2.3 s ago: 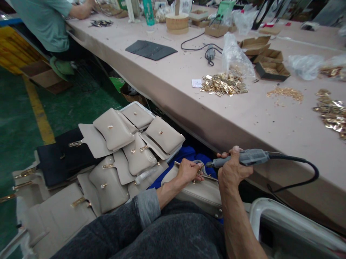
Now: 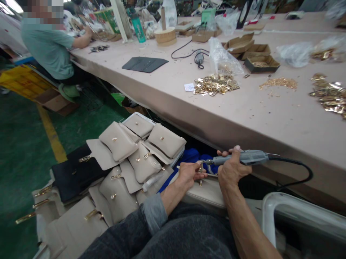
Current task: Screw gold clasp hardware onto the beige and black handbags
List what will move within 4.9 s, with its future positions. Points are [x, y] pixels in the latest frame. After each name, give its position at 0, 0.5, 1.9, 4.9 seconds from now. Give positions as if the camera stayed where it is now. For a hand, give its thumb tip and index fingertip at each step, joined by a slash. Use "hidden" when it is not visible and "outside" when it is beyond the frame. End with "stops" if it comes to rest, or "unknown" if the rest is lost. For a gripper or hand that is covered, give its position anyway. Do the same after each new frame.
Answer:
right hand: [239, 145]/[237, 151] [236, 145]/[236, 149] [229, 144]/[230, 148] [237, 146]/[237, 150]

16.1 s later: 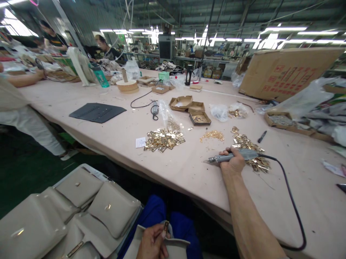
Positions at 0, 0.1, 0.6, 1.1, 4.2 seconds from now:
beige handbag with gold clasp: [165, 251] [166, 251] [166, 253] [167, 254] outside

